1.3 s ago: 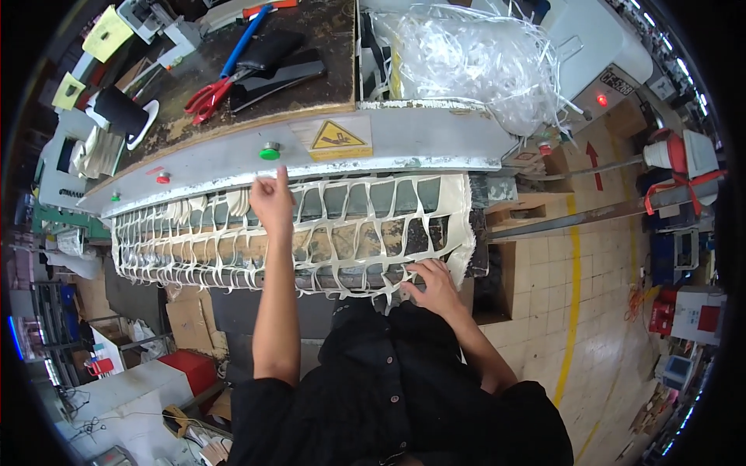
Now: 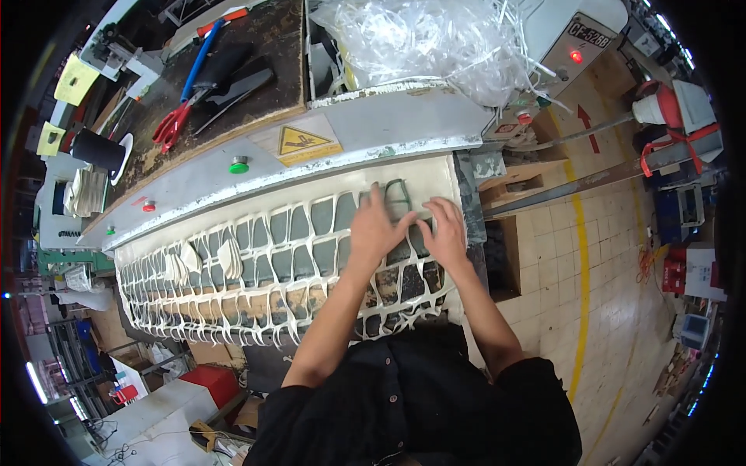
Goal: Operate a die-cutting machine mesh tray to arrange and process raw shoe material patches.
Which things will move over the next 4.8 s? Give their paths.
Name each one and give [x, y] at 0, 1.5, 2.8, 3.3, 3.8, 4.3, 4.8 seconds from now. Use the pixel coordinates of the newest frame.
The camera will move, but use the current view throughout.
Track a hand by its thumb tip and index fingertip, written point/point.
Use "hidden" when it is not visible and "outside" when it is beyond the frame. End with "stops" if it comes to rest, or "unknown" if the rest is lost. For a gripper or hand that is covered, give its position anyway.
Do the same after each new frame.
green metal cutting die: [397, 198] [429, 212] hidden [407, 177] [416, 205] [405, 257] [364, 285]
cream sheet with mesh of cut-outs: [286, 254] [286, 254] [280, 238] [276, 248] [285, 267] stops
sliding tray with green cutting board: [291, 285] [291, 285] [286, 245] [287, 270] [286, 294] stops
left hand: [410, 217]/[377, 197] [421, 264]/[415, 231] [356, 287]/[346, 270] [372, 288]/[356, 281] [418, 217]/[401, 192] [406, 285]/[403, 268] [372, 263]/[363, 247]
right hand: [418, 226]/[426, 212] [431, 236]/[433, 207] [405, 277]/[402, 260] [411, 291]/[418, 277] [436, 221]/[438, 220] [412, 256]/[403, 238] [466, 248]/[449, 238]

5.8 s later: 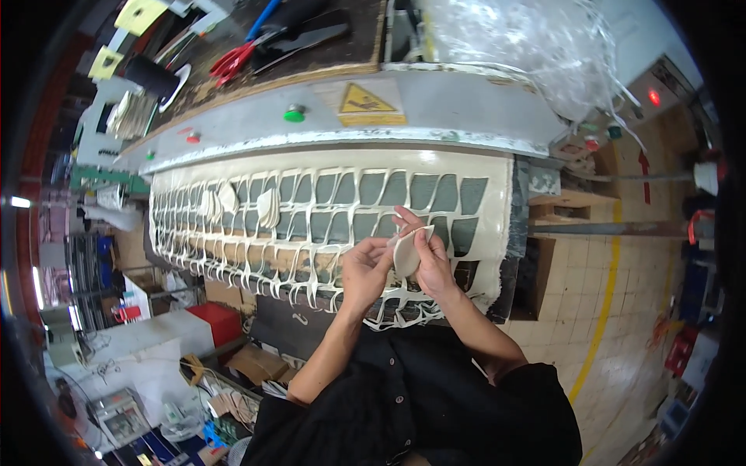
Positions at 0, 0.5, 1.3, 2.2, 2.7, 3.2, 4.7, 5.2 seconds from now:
stack of cream cut patches: [408, 252] [396, 257] [341, 233] [326, 259] [342, 259] [271, 236] [298, 267] [299, 270]
stack of cream cut patches: [228, 197] [228, 197] [228, 197] [228, 197] [256, 194] [236, 236] hidden hidden
stack of cream cut patches: [211, 205] [211, 205] [211, 205] [211, 205] [211, 205] [211, 205] [257, 203] [267, 203]
left hand: [394, 247]/[394, 239] [391, 260]/[382, 235] [317, 244]/[315, 223] [321, 284]/[311, 228] [271, 192]/[257, 178] [258, 248]/[257, 228] [247, 199]/[245, 195] [259, 204]/[259, 190]
right hand: [420, 227]/[400, 232] [387, 244]/[384, 228] [360, 224]/[358, 215] [317, 258]/[328, 230] [334, 247]/[339, 235] [284, 217]/[286, 214] [283, 270]/[303, 245] [284, 270]/[304, 248]

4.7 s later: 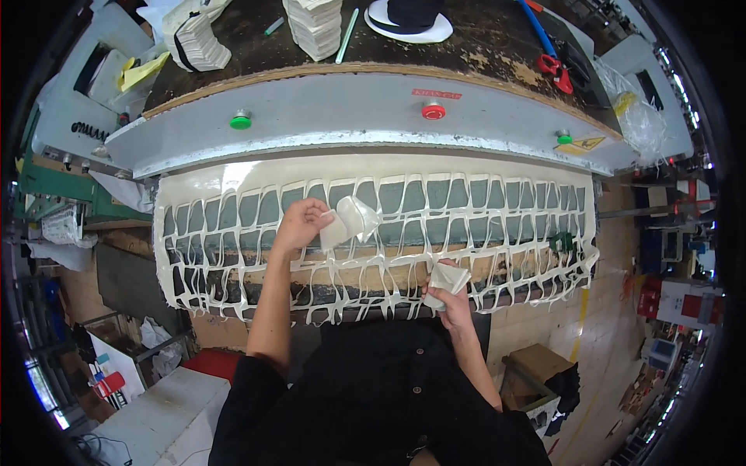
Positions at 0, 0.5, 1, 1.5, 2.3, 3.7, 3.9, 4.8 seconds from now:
stack of cream cut patches: [446, 283] [450, 285] [459, 284] [435, 261] [475, 226] [482, 70] [484, 67] [497, 79]
stack of cream cut patches: [347, 221] [357, 221] [362, 219] hidden hidden hidden hidden hidden
left hand: [334, 218]/[328, 213] [349, 223]/[343, 204] [361, 224]/[369, 192] [426, 262]/[423, 238] [455, 252]/[471, 191] [472, 75]/[438, 61] [477, 87]/[445, 32] [483, 93]/[480, 62]
right hand: [430, 291]/[439, 259] [432, 291]/[444, 262] [443, 288]/[455, 260] [435, 283]/[449, 239] [479, 251]/[501, 189] [491, 69]/[481, 53] [489, 71]/[477, 43] [494, 90]/[479, 56]

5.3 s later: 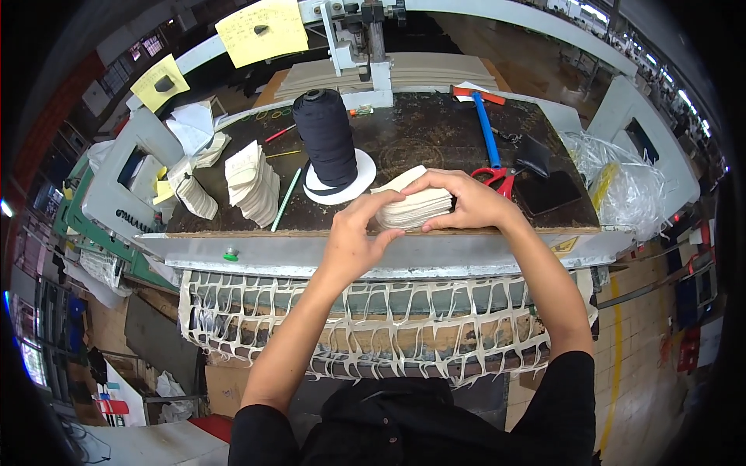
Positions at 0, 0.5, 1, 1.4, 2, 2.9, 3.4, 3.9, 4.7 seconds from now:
green metal cutting die: [541, 312] [541, 312] [541, 312] [541, 312] [541, 312] [541, 312] [541, 312] [548, 346] [362, 286]
cream sheet with mesh of cut-outs: [388, 323] [388, 323] [388, 323] [388, 323] [388, 323] [387, 331] [386, 327] [383, 342] [391, 346]
sliding tray with green cutting board: [388, 329] [388, 329] [388, 329] [388, 329] [388, 329] [393, 327] [385, 335] [358, 371] [359, 375]
stack of cream cut patches: [413, 202] [400, 197] [393, 190] [388, 187] [378, 174] [368, 168] stops
black thread spool on white base: [326, 140] [341, 134] [366, 118] stops
left hand: [403, 234]/[396, 195] [351, 172]/[321, 131] [360, 183]/[338, 137] [376, 213]/[372, 176] [358, 199]/[336, 148] [337, 361]/[329, 361] [337, 364]/[323, 370] [335, 394]/[332, 396] [330, 318]/[324, 298]
right hand: [424, 233]/[404, 194] [414, 222]/[396, 185] [407, 219]/[395, 166] [405, 213]/[396, 171] [385, 201]/[383, 160] [408, 385]/[413, 365] [433, 357]/[445, 349] [540, 342]/[562, 341] [447, 311]/[453, 296]

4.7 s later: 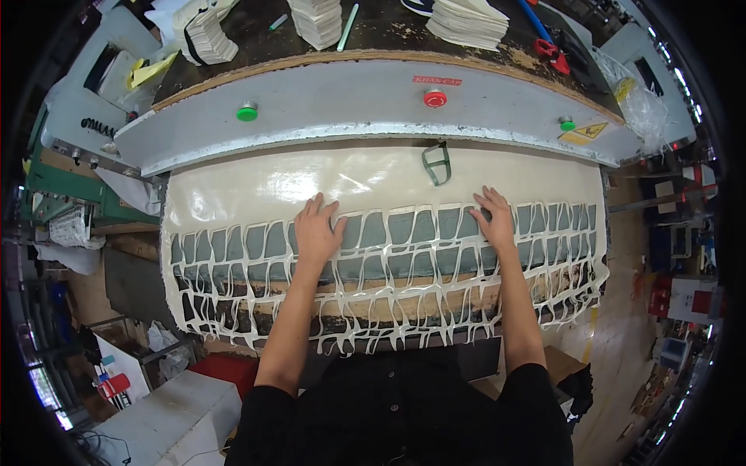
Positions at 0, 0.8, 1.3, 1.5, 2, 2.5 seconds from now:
cream sheet with mesh of cut-outs: [390, 250] [384, 250] [390, 249] [386, 254] [400, 260] [375, 266]
left hand: [347, 222]/[336, 199] [255, 225]/[231, 232] [267, 209]/[262, 226] [265, 206]/[272, 224] [258, 226]/[258, 241] [267, 234]/[267, 249]
right hand: [472, 207]/[477, 191] [523, 186]/[531, 197] [561, 186]/[556, 200] [559, 197]/[555, 212] [543, 204]/[543, 215] [546, 218]/[547, 221]

